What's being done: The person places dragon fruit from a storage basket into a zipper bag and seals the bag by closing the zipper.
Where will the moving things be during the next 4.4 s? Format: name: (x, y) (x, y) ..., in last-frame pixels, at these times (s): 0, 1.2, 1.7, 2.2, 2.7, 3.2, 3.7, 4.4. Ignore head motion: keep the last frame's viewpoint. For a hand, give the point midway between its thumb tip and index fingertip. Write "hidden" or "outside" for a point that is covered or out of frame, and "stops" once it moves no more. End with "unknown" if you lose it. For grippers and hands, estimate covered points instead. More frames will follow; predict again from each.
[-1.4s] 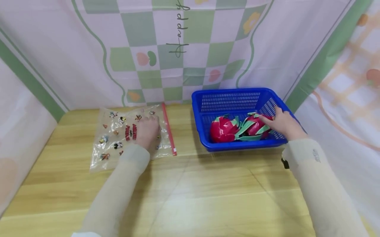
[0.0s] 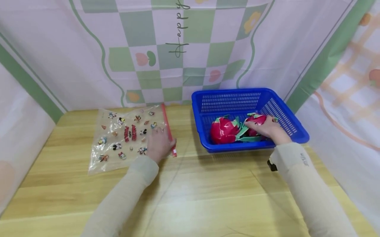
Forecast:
clear zipper bag with cartoon print: (129, 136) (128, 132) (127, 131) (121, 130) (115, 130) stops
red dragon fruit: (256, 125) (253, 122) (254, 122) (254, 121) (254, 121) (251, 120) (250, 118) (255, 101)
left hand: (178, 134) (175, 139) (171, 140) (165, 135) (161, 136) (159, 135) (160, 133) (161, 128)
right hand: (267, 117) (264, 115) (266, 117) (266, 118) (267, 117) (270, 114) (262, 115) (267, 101)

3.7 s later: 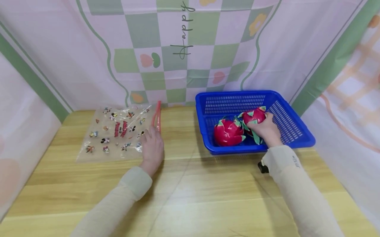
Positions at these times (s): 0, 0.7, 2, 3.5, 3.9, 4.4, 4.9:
clear zipper bag with cartoon print: (120, 131) (122, 130) (121, 130) (121, 130) (121, 130) (131, 128) (130, 127)
red dragon fruit: (254, 120) (260, 102) (220, 107) (187, 123) (179, 128) (176, 132) (174, 134)
left hand: (164, 134) (164, 129) (161, 131) (156, 131) (157, 130) (166, 132) (165, 133)
right hand: (267, 117) (272, 103) (235, 109) (202, 127) (195, 131) (191, 133) (189, 135)

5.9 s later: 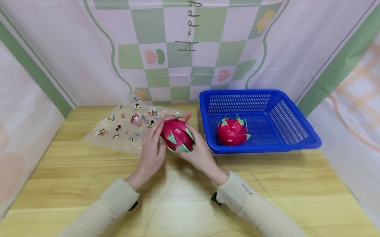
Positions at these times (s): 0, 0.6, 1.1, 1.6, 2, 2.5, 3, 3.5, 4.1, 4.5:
clear zipper bag with cartoon print: (132, 124) (134, 124) (138, 127) (139, 127) (140, 127) (139, 127) (139, 127) (139, 125) stops
red dragon fruit: (177, 135) (177, 135) (178, 136) (176, 135) (174, 135) (174, 135) (173, 135) (171, 133) (165, 128) (166, 126)
left hand: (171, 132) (172, 134) (177, 139) (178, 138) (176, 136) (175, 135) (175, 136) (175, 135) (176, 129) (174, 127)
right hand: (189, 137) (191, 139) (190, 139) (186, 137) (186, 139) (191, 143) (191, 142) (188, 140) (182, 133) (183, 130)

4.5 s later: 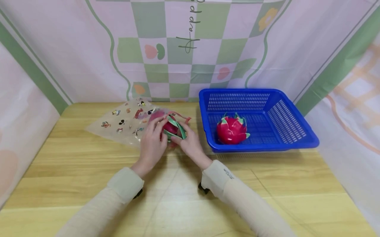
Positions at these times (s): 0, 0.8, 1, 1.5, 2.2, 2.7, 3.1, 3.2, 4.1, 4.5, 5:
clear zipper bag with cartoon print: (137, 121) (137, 117) (136, 118) (136, 117) (136, 117) (138, 116) (142, 116) (142, 116) (145, 117) stops
red dragon fruit: (165, 124) (165, 121) (164, 120) (164, 118) (160, 114) (158, 114) (159, 113) stops
left hand: (174, 126) (173, 123) (173, 123) (172, 119) (177, 120) (179, 124) (183, 128) (184, 128) (184, 124) (184, 123) (186, 120)
right hand: (182, 128) (185, 125) (184, 124) (183, 121) stops

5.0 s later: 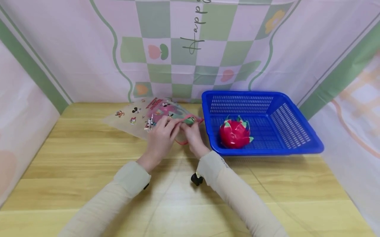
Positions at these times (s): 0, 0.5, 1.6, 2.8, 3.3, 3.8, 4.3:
red dragon fruit: (235, 134) (235, 134) (235, 134) (235, 134) (234, 134) (232, 131) (230, 127)
left hand: (188, 122) (184, 117) (181, 117) (180, 119) stops
right hand: (190, 120) (190, 125) (253, 113) (250, 129) (249, 131) (248, 130) (246, 127)

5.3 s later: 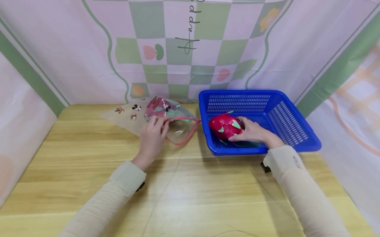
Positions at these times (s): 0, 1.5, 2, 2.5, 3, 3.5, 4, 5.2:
clear zipper bag with cartoon print: (149, 114) (149, 114) (149, 115) (148, 112) (143, 110) (142, 110) (142, 108) (139, 114)
red dragon fruit: (226, 126) (237, 107) (234, 107) (219, 107) (193, 118) (178, 128) (175, 131) (170, 133)
left hand: (177, 120) (176, 121) (175, 121) (170, 119) (163, 114) (161, 110) (163, 113) (169, 120)
right hand: (241, 127) (251, 109) (249, 108) (235, 109) (211, 120) (193, 129) (189, 130) (184, 130)

